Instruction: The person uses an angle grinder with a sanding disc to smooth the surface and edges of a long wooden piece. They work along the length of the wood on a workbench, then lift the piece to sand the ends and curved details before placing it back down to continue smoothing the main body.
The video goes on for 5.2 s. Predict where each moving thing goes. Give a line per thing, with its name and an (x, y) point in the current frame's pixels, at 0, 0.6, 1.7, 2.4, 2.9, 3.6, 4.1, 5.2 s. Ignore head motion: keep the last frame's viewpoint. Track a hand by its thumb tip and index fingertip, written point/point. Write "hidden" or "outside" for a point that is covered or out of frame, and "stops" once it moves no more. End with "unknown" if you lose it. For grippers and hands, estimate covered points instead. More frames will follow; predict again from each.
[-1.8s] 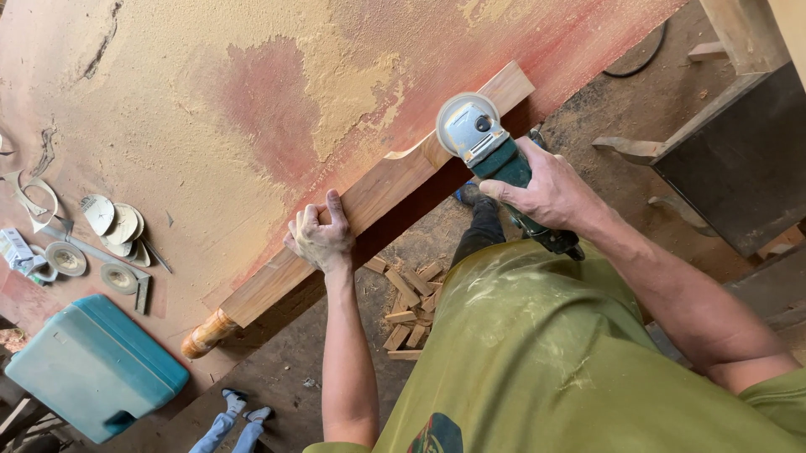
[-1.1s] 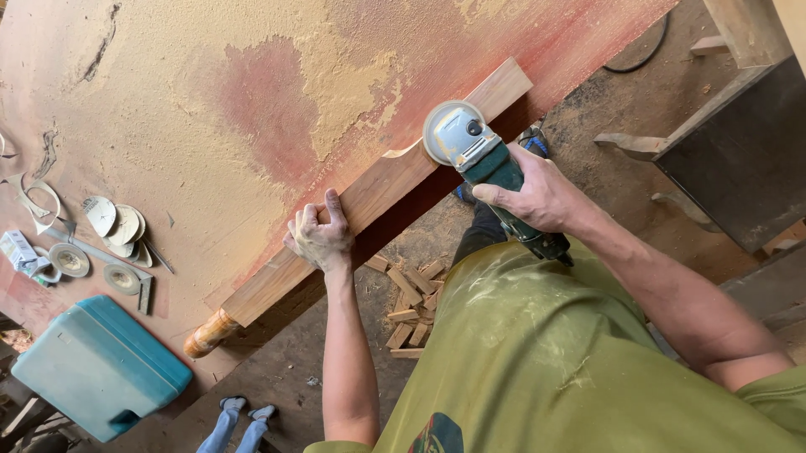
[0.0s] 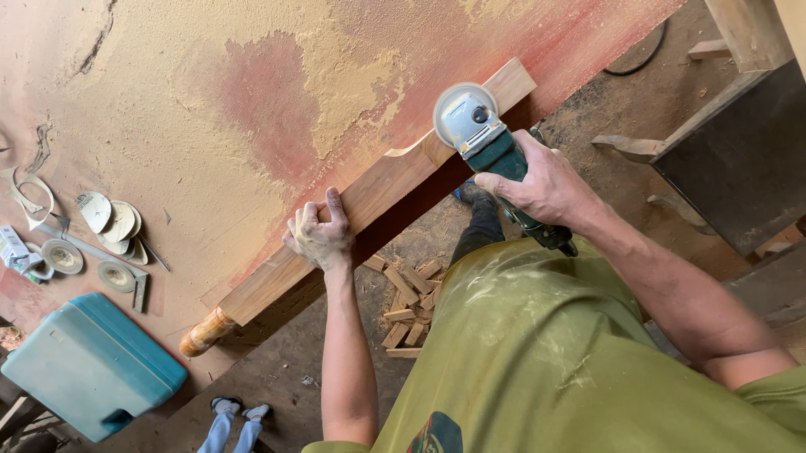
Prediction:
green angle grinder: (496, 160) (493, 178) (518, 162) (500, 183) (504, 178) (525, 165) (497, 178) (549, 153)
right hand: (476, 179)/(499, 156) (474, 197)/(490, 173) (496, 183)/(519, 161) (477, 202)/(500, 182) (480, 198)/(503, 174) (503, 185)/(526, 160) (475, 196)/(493, 169) (526, 169)/(550, 148)

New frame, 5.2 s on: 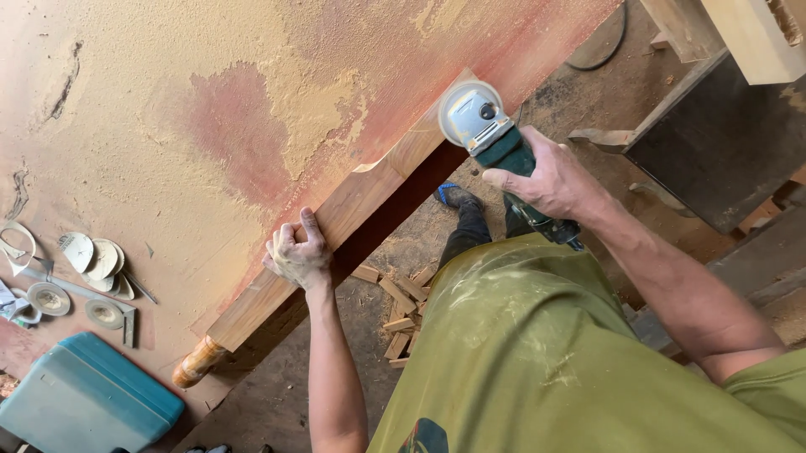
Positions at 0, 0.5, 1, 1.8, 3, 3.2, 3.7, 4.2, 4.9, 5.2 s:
green angle grinder: (505, 156) (535, 125) (457, 174) (459, 164) (522, 119) (536, 117) (489, 163) (505, 142) (464, 179) (456, 176)
right hand: (484, 173)/(507, 150) (508, 146)/(537, 121) (441, 195)/(458, 170) (440, 184)/(462, 159) (494, 131)/(520, 112) (504, 126)/(531, 108) (466, 175)/(491, 152) (483, 159)/(501, 130) (443, 196)/(463, 172) (437, 197)/(455, 170)

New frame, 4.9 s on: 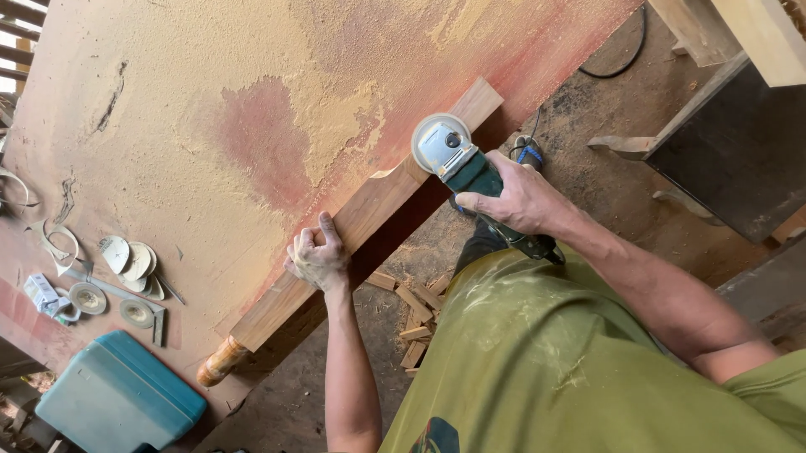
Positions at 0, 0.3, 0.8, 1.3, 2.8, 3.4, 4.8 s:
green angle grinder: (477, 182) (469, 179) (465, 174) (477, 159) (459, 180) (463, 177) (469, 171)
long wooden leg with turned foot: (356, 224) (357, 222) (357, 222) (358, 222) (327, 253) stops
right hand: (457, 199)/(477, 176) (450, 200)/(468, 174) (447, 195)/(467, 171) (457, 176)/(480, 153) (446, 200)/(451, 180) (446, 196)/(459, 178) (454, 189)/(462, 168)

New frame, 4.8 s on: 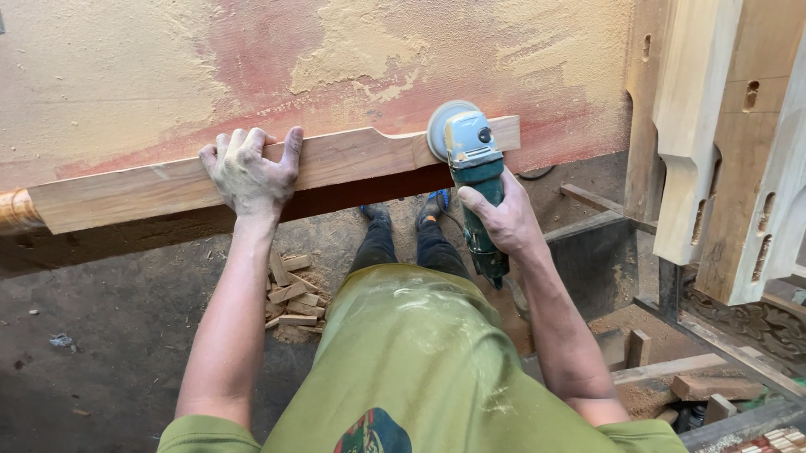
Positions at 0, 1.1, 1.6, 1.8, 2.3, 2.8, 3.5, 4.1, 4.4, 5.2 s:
green angle grinder: (477, 184) (528, 181) (520, 189) (482, 194) (471, 192) (487, 194) (518, 191) (475, 183) (471, 180) (516, 178)
long wooden leg with turned foot: (264, 170) (282, 171) (282, 170) (272, 169) (271, 168) (270, 168) (276, 169) (272, 168) (272, 167) (296, 165)
right hand: (458, 190)/(470, 176) (504, 184)/(517, 175) (491, 196)/(503, 187) (461, 202)/(473, 189) (447, 200)/(465, 192) (464, 199)/(482, 190) (491, 198)/(506, 187) (452, 189)/(465, 177) (448, 185)/(465, 178) (498, 179)/(513, 171)

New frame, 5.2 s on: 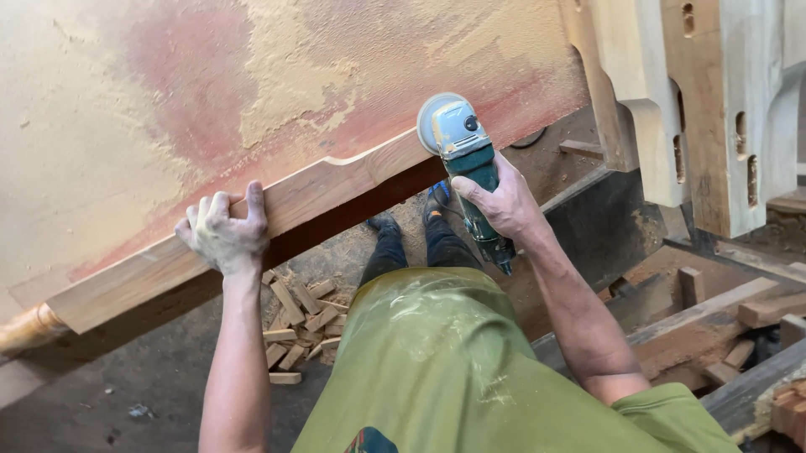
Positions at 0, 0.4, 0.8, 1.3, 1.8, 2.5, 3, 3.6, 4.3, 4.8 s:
green angle grinder: (470, 172) (505, 165) (478, 187) (444, 207) (433, 206) (452, 205) (516, 216) (554, 214) (403, 227) (370, 230)
long wooden leg with turned foot: (267, 215) (273, 207) (269, 208) (270, 205) (272, 204) (273, 204) (260, 210) (307, 190) (315, 174) (315, 174)
left hand: (261, 185)/(241, 203) (262, 183)/(244, 201) (261, 179)/(243, 199) (263, 179)/(244, 199) (264, 179)/(245, 200) (264, 180)/(245, 201) (234, 258)/(199, 222) (285, 233)/(271, 199) (421, 222)/(410, 231) (381, 224)/(377, 239)
right hand: (450, 179)/(467, 166) (484, 164)/(502, 152) (459, 190)/(477, 179) (420, 215)/(436, 196) (409, 215)/(427, 198) (432, 213)/(451, 196) (490, 217)/(500, 208) (521, 225)/(531, 210) (388, 239)/(401, 218) (368, 256)/(373, 232)

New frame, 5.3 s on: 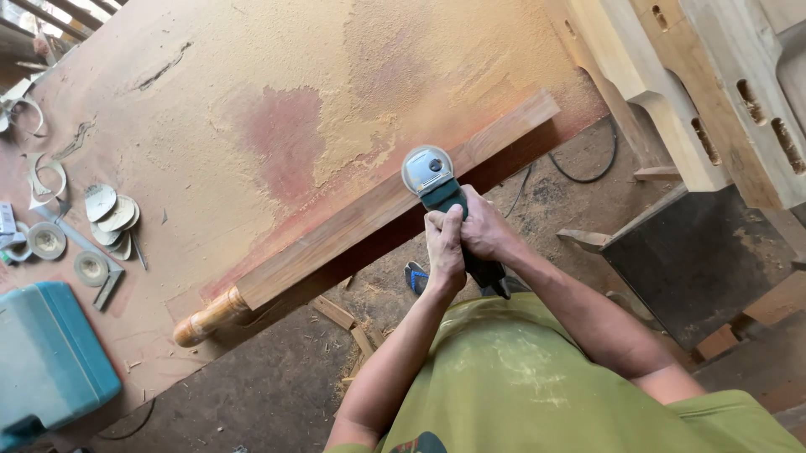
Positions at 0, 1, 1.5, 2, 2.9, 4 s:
green angle grinder: (448, 208) (471, 207) (423, 247) (386, 271) (339, 279) (406, 231)
left hand: (456, 207)/(453, 224) (483, 206)/(472, 222) (431, 238)/(430, 253) (391, 259)/(394, 268) (349, 265)/(356, 273) (415, 220)/(417, 231)
right hand: (445, 215)/(447, 202) (467, 212)/(470, 203) (412, 252)/(417, 243) (373, 276)/(381, 265) (319, 296)/(334, 279) (393, 238)/(402, 226)

